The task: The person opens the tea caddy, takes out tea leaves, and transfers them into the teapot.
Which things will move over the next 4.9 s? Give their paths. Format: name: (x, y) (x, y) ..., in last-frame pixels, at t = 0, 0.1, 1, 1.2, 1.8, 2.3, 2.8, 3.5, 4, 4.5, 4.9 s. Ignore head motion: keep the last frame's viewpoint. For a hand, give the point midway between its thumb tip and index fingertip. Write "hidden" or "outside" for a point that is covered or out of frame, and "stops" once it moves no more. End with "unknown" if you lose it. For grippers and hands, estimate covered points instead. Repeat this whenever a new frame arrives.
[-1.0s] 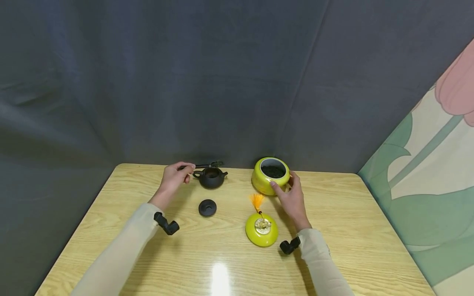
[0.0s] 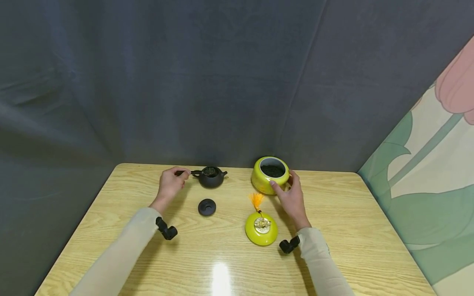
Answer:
dark tea scoop: (196, 173) (196, 173) (204, 175) (204, 175) (200, 173) (199, 173) (198, 172) (187, 171) (161, 180) (156, 184) (159, 188)
left hand: (195, 171) (197, 171) (211, 179) (209, 178) (207, 176) (206, 176) (205, 177) (186, 172) (160, 181) (156, 187) (159, 195)

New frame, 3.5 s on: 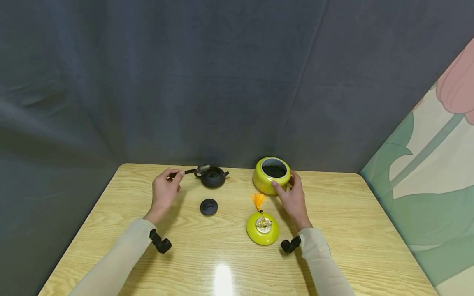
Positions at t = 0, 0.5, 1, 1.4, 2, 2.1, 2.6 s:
dark tea scoop: (189, 172) (164, 180) (160, 184) (162, 188) (161, 190) (163, 185) (163, 185)
left hand: (188, 172) (163, 181) (159, 187) (162, 195) (163, 196) (162, 195) (184, 190)

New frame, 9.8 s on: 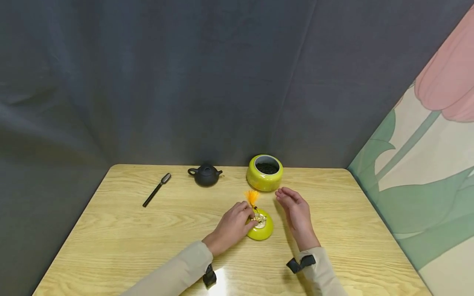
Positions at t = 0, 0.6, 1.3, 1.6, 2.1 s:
yellow tea caddy lid with tassel: (258, 224) (259, 224) (254, 204) (249, 184) (251, 167)
left hand: (261, 220) (264, 220) (258, 198) (252, 178) (253, 161)
right hand: (286, 191) (292, 176) (285, 169) stops

